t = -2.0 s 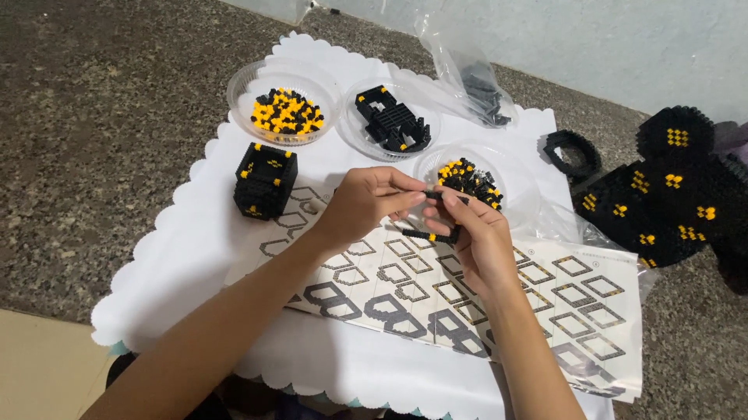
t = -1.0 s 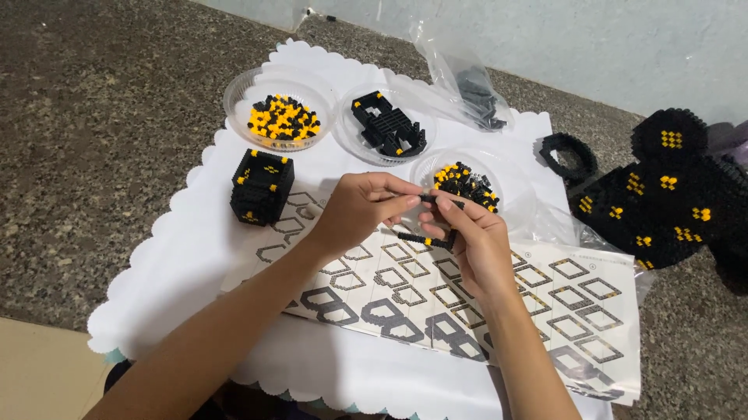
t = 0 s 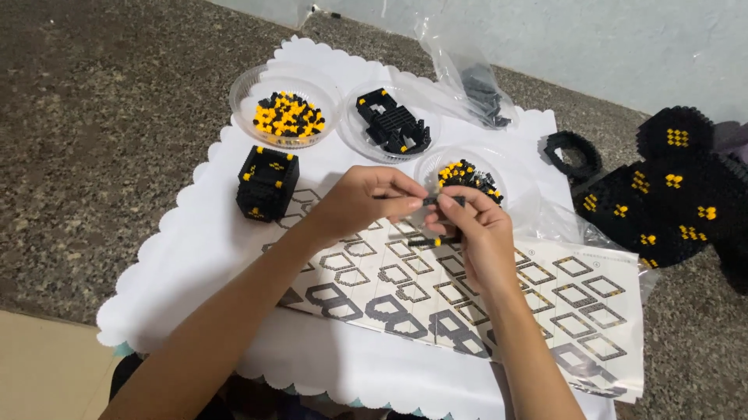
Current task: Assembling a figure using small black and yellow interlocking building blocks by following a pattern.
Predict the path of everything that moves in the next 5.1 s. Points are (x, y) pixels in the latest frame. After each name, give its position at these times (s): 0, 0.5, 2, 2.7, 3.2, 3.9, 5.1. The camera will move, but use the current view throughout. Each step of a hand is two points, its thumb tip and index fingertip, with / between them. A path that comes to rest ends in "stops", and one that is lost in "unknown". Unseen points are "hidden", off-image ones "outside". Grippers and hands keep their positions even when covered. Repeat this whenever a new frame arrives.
U-shaped black and yellow block frame: (446, 224) (409, 263) (408, 258) (410, 259) (413, 260) (410, 250) (407, 260)
small white plastic hammer: hidden (322, 215) (380, 228) (404, 219) (432, 221) (415, 265) (394, 220)
left hand: (418, 205)/(423, 196) (310, 252)/(298, 229) (356, 249)/(362, 241) (363, 254)/(383, 242) (395, 248)/(416, 228) (373, 288)/(391, 277) (367, 239)/(376, 224)
right hand: (443, 200)/(439, 191) (397, 245)/(400, 236) (394, 280)/(396, 228) (401, 295)/(410, 205) (401, 294)/(420, 196) (402, 294)/(413, 204) (400, 295)/(407, 213)

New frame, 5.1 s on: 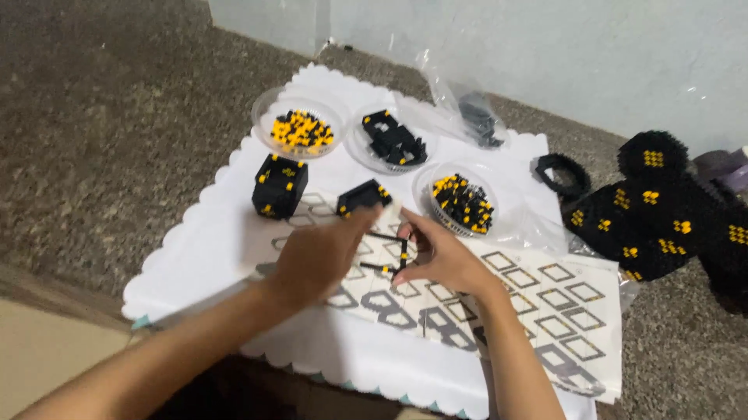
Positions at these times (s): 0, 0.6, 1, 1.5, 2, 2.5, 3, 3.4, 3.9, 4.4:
U-shaped black and yellow block frame: (401, 254) (400, 242) (409, 224) (411, 200) (413, 199) (417, 194) (414, 177) (414, 175) (415, 178) (415, 181)
small white plastic hammer: (389, 215) (338, 208) hidden hidden hidden hidden hidden hidden hidden hidden
left hand: (364, 228)/(373, 218) (316, 221)/(324, 215) (390, 221)/(392, 212) (392, 210)/(393, 204) (395, 212)/(394, 206) (399, 200)/(395, 205) (396, 184)/(394, 192) (395, 180)/(392, 190) (396, 184)/(394, 191) (395, 187)/(395, 194)
right hand: (392, 284)/(403, 213) (396, 271)/(398, 205) (412, 253)/(412, 191) (429, 215)/(427, 195) (435, 212)/(436, 193) (443, 206)/(441, 188) (474, 217)/(494, 187) (470, 224)/(483, 188) (474, 225)/(463, 186) (459, 212)/(457, 203)

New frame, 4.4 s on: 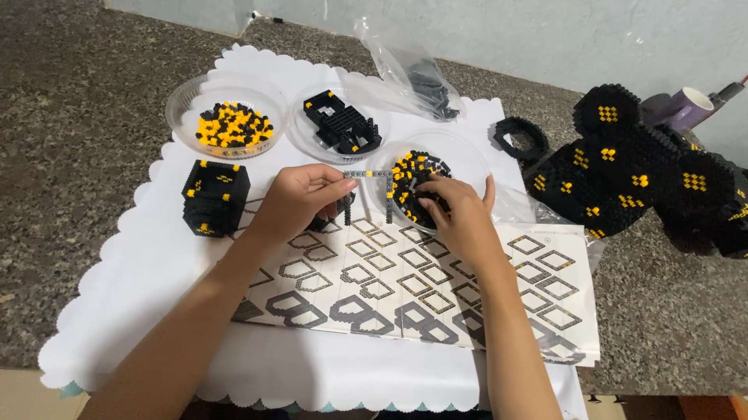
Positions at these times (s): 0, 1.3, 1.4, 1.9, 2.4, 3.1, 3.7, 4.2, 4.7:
U-shaped black and yellow block frame: (368, 175) (350, 140) (352, 142) (363, 149) (357, 145) (371, 155) stops
left hand: (346, 185)/(348, 191) (342, 177)/(342, 154) (343, 178)/(341, 154) (347, 185)/(348, 162) (341, 181)/(344, 163) (354, 197)/(358, 176) (352, 194)/(354, 174) stops
right hand: (421, 200)/(417, 190) (374, 222)/(372, 213) (374, 222)/(370, 213) (369, 220)/(366, 208) (373, 214)/(368, 203) (373, 213)/(374, 201) stops

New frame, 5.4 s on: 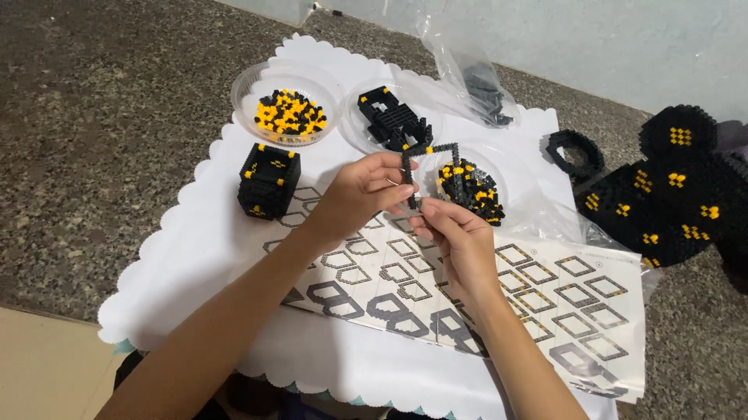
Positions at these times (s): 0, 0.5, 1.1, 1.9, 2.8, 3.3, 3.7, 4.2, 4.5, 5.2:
U-shaped black and yellow block frame: (429, 150) (429, 152) (427, 149) (430, 155) (406, 209) (392, 247) stops
small white plastic hammer: hidden hidden hidden hidden hidden (321, 226) (357, 259) (359, 271) (362, 269) (360, 253)
left hand: (411, 189)/(411, 170) (411, 190)/(414, 172) (410, 189)/(411, 171) (411, 193)/(413, 172) (376, 238)/(385, 219) (322, 253)/(299, 233) (332, 276)/(344, 254) (335, 287)/(349, 273) (342, 274)/(355, 260) (338, 265)/(348, 264)
right hand: (427, 212)/(424, 202) (427, 213)/(422, 203) (428, 213)/(423, 203) (420, 217)/(423, 202) (426, 211)/(443, 173) (368, 281)/(369, 235) (375, 280)/(370, 234) (378, 280)/(373, 227) (378, 287)/(374, 220) (382, 291)/(380, 215)

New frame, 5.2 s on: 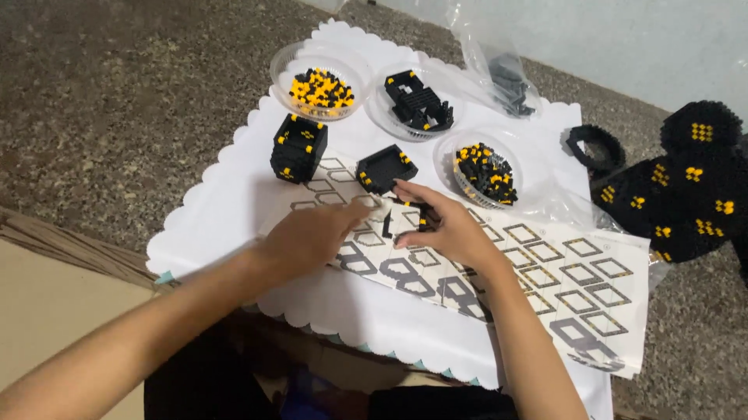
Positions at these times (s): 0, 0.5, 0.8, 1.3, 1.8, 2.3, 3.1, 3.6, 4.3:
U-shaped black and yellow block frame: (407, 207) (412, 209) (408, 205) (411, 204) (414, 191) (426, 111) (421, 111) (422, 109) (426, 117)
small white plastic hammer: (378, 210) (401, 197) (391, 236) (389, 225) (372, 210) (356, 197) stops
left hand: (357, 218)/(366, 220) (369, 208)/(376, 207) (371, 232)/(373, 239) (365, 222)/(368, 229) (413, 201)/(407, 176) (417, 125)/(420, 113) (417, 122)/(418, 113) (415, 121)/(418, 111) (421, 128)/(422, 119)
right hand: (395, 248)/(398, 180) (394, 250)/(400, 184) (398, 251)/(400, 186) (398, 250)/(400, 188) (422, 192)/(418, 180) (480, 164)/(510, 149) (484, 186)/(502, 162) (495, 185)/(501, 156) (481, 190)/(484, 157)

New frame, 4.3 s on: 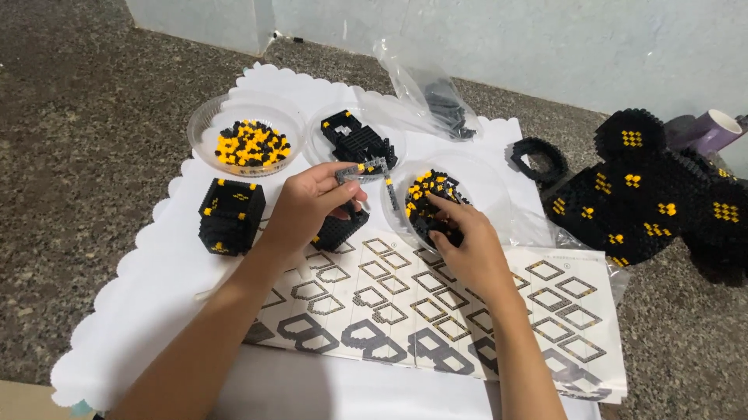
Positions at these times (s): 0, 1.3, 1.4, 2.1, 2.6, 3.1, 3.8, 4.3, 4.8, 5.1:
right hand: (434, 234)/(431, 198) (428, 235)/(417, 220) (427, 229)/(419, 219) (439, 220)/(439, 205) (442, 229)/(424, 211) (438, 226)/(432, 205) (462, 207)/(467, 174) (461, 194)/(460, 176) (439, 202)/(436, 199) (449, 185)/(432, 189)

